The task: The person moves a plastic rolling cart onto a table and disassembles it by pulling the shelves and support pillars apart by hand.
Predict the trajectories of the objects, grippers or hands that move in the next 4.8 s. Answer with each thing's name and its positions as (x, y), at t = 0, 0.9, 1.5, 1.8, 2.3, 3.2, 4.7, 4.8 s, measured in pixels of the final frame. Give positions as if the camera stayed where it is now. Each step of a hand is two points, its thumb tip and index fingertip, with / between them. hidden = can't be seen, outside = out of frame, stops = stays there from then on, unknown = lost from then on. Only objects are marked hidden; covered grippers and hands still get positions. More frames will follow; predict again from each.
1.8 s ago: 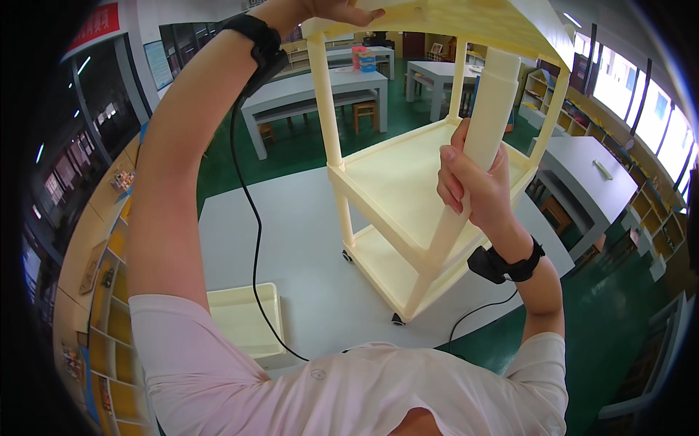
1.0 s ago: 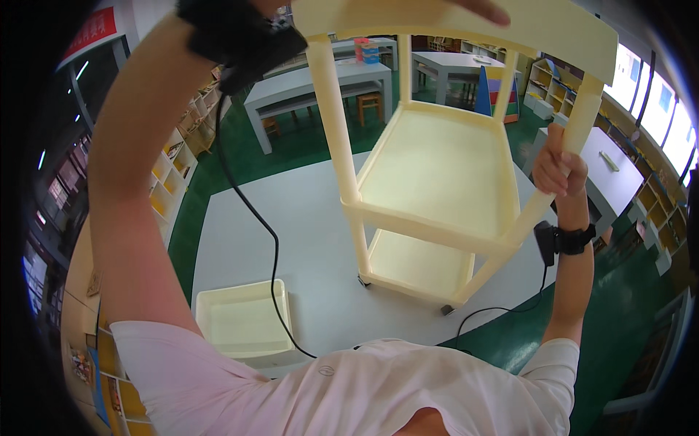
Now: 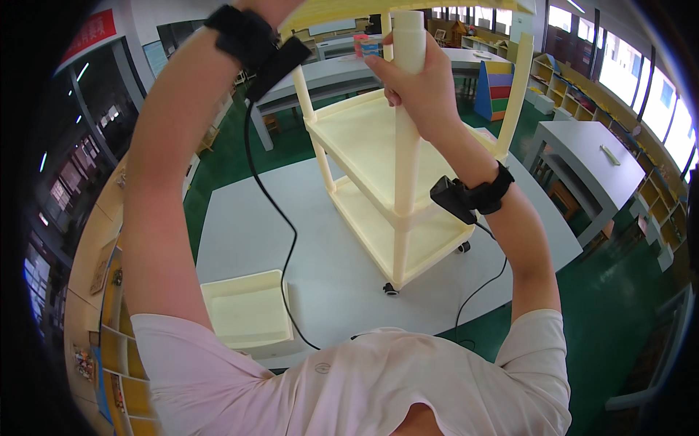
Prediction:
cream plastic rolling cart frame: (402, 180) (378, 177) (377, 177) (376, 176) (361, 168) (353, 162) (360, 161) (364, 161)
cream top shelf: (404, 5) (364, 12) (358, 4) (358, 5) (357, 9) (341, 15) (388, 29) (376, 32)
cream support pillar: (387, 38) (265, 71) (264, 82) (258, 86) (241, 96) (227, 109) (252, 105) (255, 105)
cream support pillar: (303, 89) (233, 123) (255, 122) (266, 119) (359, 99) (399, 86) (426, 104) (423, 105)
cream support pillar: (407, 114) (517, 106) (500, 86) (491, 82) (458, 71) (434, 66) hidden hidden
cream support pillar: (516, 93) (437, 59) (420, 51) (401, 58) (382, 57) (346, 56) (321, 78) (322, 74)
left hand: outside (246, 32)/(233, 26) (251, 4)/(208, 11) outside (213, 3)/(175, 14) (177, 17)/(172, 12) outside outside
right hand: (377, 61)/(394, 54) (517, 57)/(508, 53) (258, 181)/(267, 164) (276, 185)/(276, 169) (358, 155)/(362, 152) (394, 104)/(403, 109) (423, 105)/(427, 110) (420, 102)/(423, 109)

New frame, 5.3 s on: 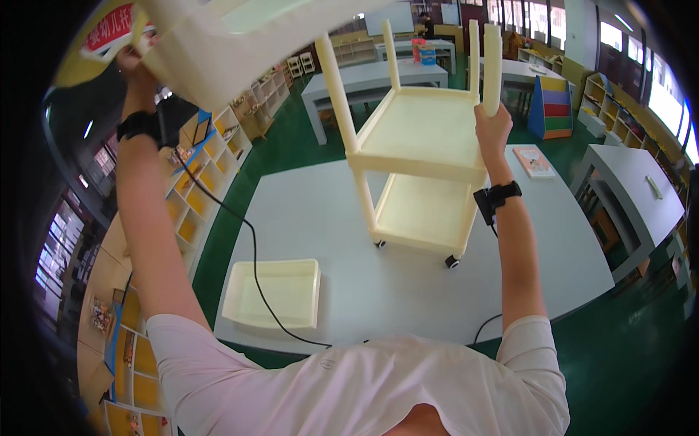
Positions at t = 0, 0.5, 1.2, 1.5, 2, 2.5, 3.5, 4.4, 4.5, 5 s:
cream plastic rolling cart frame: (423, 163) (439, 178) (478, 188) stops
cream top shelf: (251, 33) (222, 201) (367, 251) (389, 259) (383, 259) (381, 257) (340, 261) (319, 282) (320, 285) (325, 292)
cream plastic tub: (272, 293) (272, 293) (272, 293) (272, 293) (272, 293) (234, 252) (316, 237) (301, 278) (305, 282) (315, 288)
cream cart handle: (93, 60) (132, 311) (362, 317) (392, 332) (368, 327) (351, 319) (302, 320) (234, 289) (232, 288) (237, 283)
small cream corner cap: hidden hidden (333, 191) (349, 205) (352, 204) (351, 199) (395, 208) (398, 289) (399, 293) (405, 314)
cream support pillar: (336, 96) (362, 136) (498, 157) stops
cream support pillar: (491, 93) (521, 110) (575, 160) stops
cream support pillar: (474, 60) (491, 78) (511, 76) stops
cream support pillar: (391, 57) (398, 67) (408, 83) (412, 89) (412, 89) (412, 89) (412, 89) (412, 89) (412, 89) hidden
left hand: (141, 26)/(151, 25) (133, 258)/(142, 258) (291, 276)/(295, 273) (331, 302)/(335, 299) (315, 315)/(304, 296) (275, 291)/(271, 278) (301, 292)/(313, 288) (302, 331)/(299, 322) (312, 330)/(309, 324) (311, 335)/(309, 332)
right hand: (480, 107)/(485, 107) (523, 108)/(525, 113) (619, 175)/(640, 174) (472, 306)/(471, 289) (408, 354)/(404, 334) (403, 350)/(403, 336) (394, 300)/(387, 300) (402, 283)/(407, 289) (405, 294)/(413, 304) (400, 322)/(410, 307)

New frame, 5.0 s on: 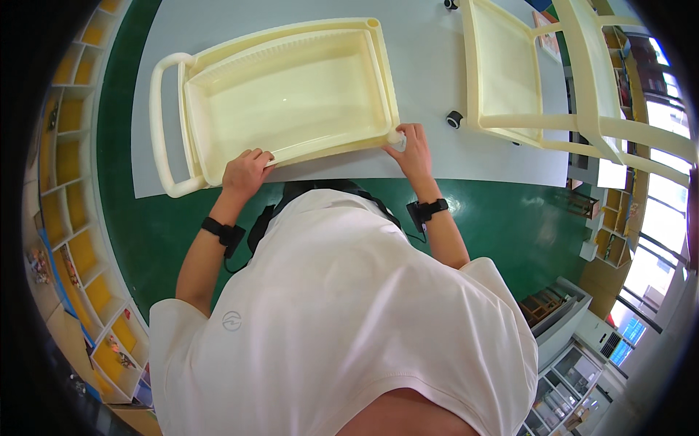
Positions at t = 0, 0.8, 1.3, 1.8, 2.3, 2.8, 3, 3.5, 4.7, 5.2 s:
cream cart handle: (158, 125) (158, 129) (158, 129) (158, 129) (158, 129) (157, 130) (157, 126) (159, 120) (163, 150) (159, 143)
left hand: (271, 165)/(268, 161) (273, 164)/(270, 159) (273, 164)/(270, 159) (274, 162)/(271, 158) (228, 173)/(220, 153) (211, 185)/(202, 178) (209, 186)/(201, 176) (210, 190)/(204, 181) (196, 77)/(192, 68) (197, 77)/(192, 74)
right hand: (386, 145)/(402, 130) (390, 143)/(401, 128) (394, 141)/(398, 125) (403, 131)/(405, 117) (332, 135)/(322, 114) (292, 147)/(269, 123) (294, 145)/(266, 120) (294, 147)/(267, 124) (251, 138)/(223, 130) (254, 139)/(226, 134)

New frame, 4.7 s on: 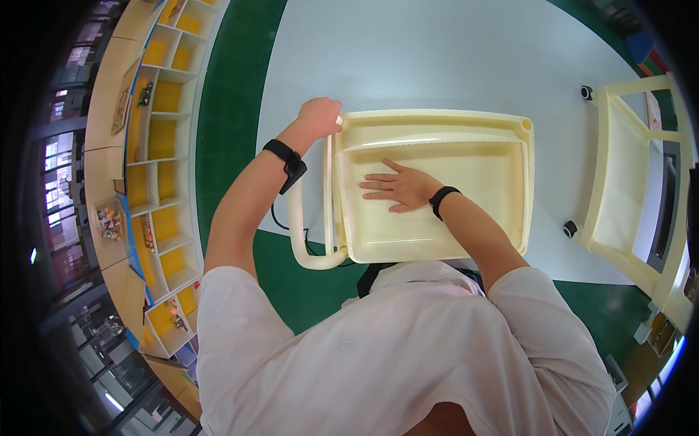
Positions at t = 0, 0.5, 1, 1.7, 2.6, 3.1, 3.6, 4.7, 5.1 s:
cream top shelf: (434, 183) (434, 183) (434, 183) (434, 183) (434, 183) (423, 172) (380, 142) (314, 207) (391, 408)
cream plastic tub: (434, 198) (433, 197) (433, 197) (433, 197) (433, 197) (423, 179) (384, 145) (313, 211) (394, 421)
cream cart handle: (298, 202) (298, 200) (299, 198) (270, 207) (430, 193) (419, 185) (395, 141) (311, 194) (382, 355)
left hand: (337, 127)/(332, 115) (339, 130)/(332, 124) (337, 129)/(329, 123) (219, 125)/(215, 124) (372, 168)/(367, 163) (336, 203)/(334, 201) (372, 241)/(376, 237) (269, 215)/(257, 208) (253, 211)/(238, 206)
right hand: (391, 209)/(365, 196) (394, 212)/(368, 200) (395, 210)/(368, 200) (395, 208)/(369, 194) (539, 220)/(538, 209) (514, 218)/(516, 204) (507, 123)/(509, 109) (418, 203)/(414, 192) (664, 319)/(671, 324)

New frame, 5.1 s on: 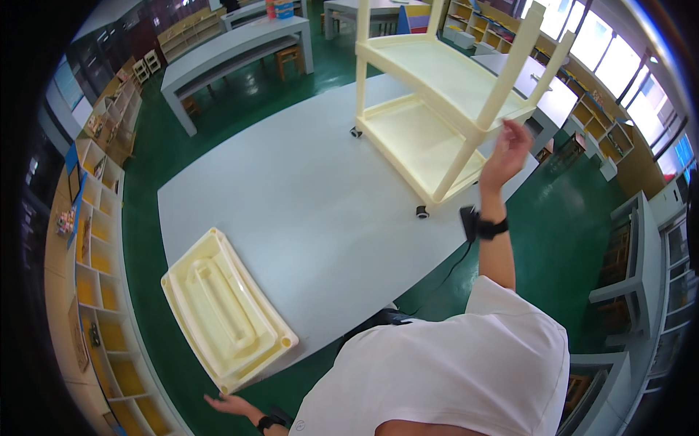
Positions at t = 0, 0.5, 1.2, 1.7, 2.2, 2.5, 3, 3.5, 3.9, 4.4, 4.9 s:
cream plastic rolling cart frame: (437, 109) (430, 118) (374, 173) (350, 196) (350, 196) (350, 196) (320, 178) (327, 172) (316, 185) stops
cream support pillar: (511, 68) (443, 57) (285, 214) (125, 300) (200, 319) (203, 324) (216, 341) (216, 341) hidden hidden hidden
cream support pillar: (552, 68) (556, 79) (547, 124) (516, 130) (516, 130) (516, 130) (470, 85) (164, 217) (175, 226) (132, 278) (200, 307)
cream support pillar: (436, 15) (419, 21) (383, 36) (350, 12) (350, 12) (350, 12) (364, 16) (477, 53) (481, 80) stops
cream support pillar: (363, 20) (348, 3) (262, 85) (242, 82) (221, 80) (221, 80) (237, 58) (352, 32) (359, 37) stops
left hand: (218, 392)/(205, 394) (267, 292)/(260, 275) (337, 219)/(330, 240) (147, 256)/(160, 263) (212, 340)/(193, 332) (205, 295)/(183, 287) (269, 237)/(263, 224) (249, 229)/(248, 239) (231, 222)/(223, 245) (126, 246)/(139, 265) (214, 328)/(200, 328)
right hand: (497, 123)/(504, 112) (427, 150)/(429, 149) (420, 239)/(413, 195) (388, 255)/(386, 205) (383, 246)/(398, 204) (528, 210)/(528, 184) (424, 195)/(410, 181) (339, 215)/(331, 172) (325, 224)/(327, 179) (329, 229)/(328, 187) (327, 237)/(332, 191)

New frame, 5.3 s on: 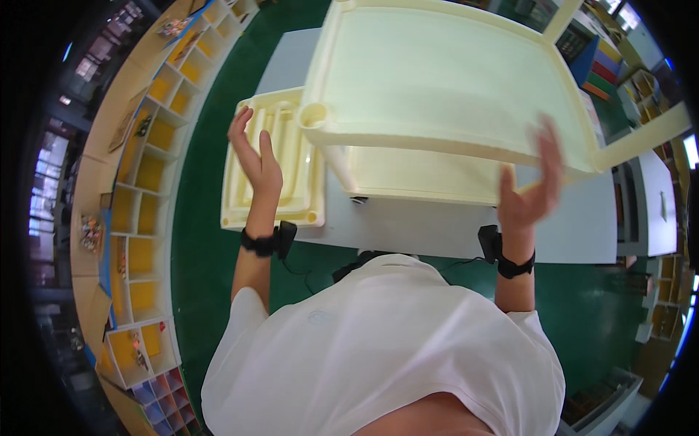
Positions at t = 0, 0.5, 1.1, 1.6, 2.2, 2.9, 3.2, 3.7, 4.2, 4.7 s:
cream plastic rolling cart frame: (442, 104) (461, 96) (479, 116) (466, 117) (466, 117) (472, 113) (493, 141) (481, 128) stops
cream support pillar: (644, 136) (658, 140) (346, 7) (224, 29) (294, 145) hidden hidden hidden hidden hidden
cream support pillar: (562, 20) (599, 51) (669, 192) (654, 187) (654, 187) (650, 165) (303, 25) (291, 30) (204, 45) hidden
left hand: (270, 132)/(259, 112) (397, 121)/(408, 89) (411, 113)/(397, 119) (294, 41)/(295, 65) (291, 160)/(279, 151) (383, 121)/(392, 101) (363, 158)/(407, 131) (370, 137)/(351, 148) (203, 51)/(211, 59) (299, 140)/(297, 129)
right hand: (504, 159)/(543, 144) (604, 169)/(609, 153) (478, 185)/(506, 149) (465, 184)/(497, 149) (625, 240)/(653, 240) (527, 200)/(529, 200) (427, 241)/(450, 193) (419, 200)/(451, 160) (428, 166)/(452, 135) (622, 227)/(623, 215)

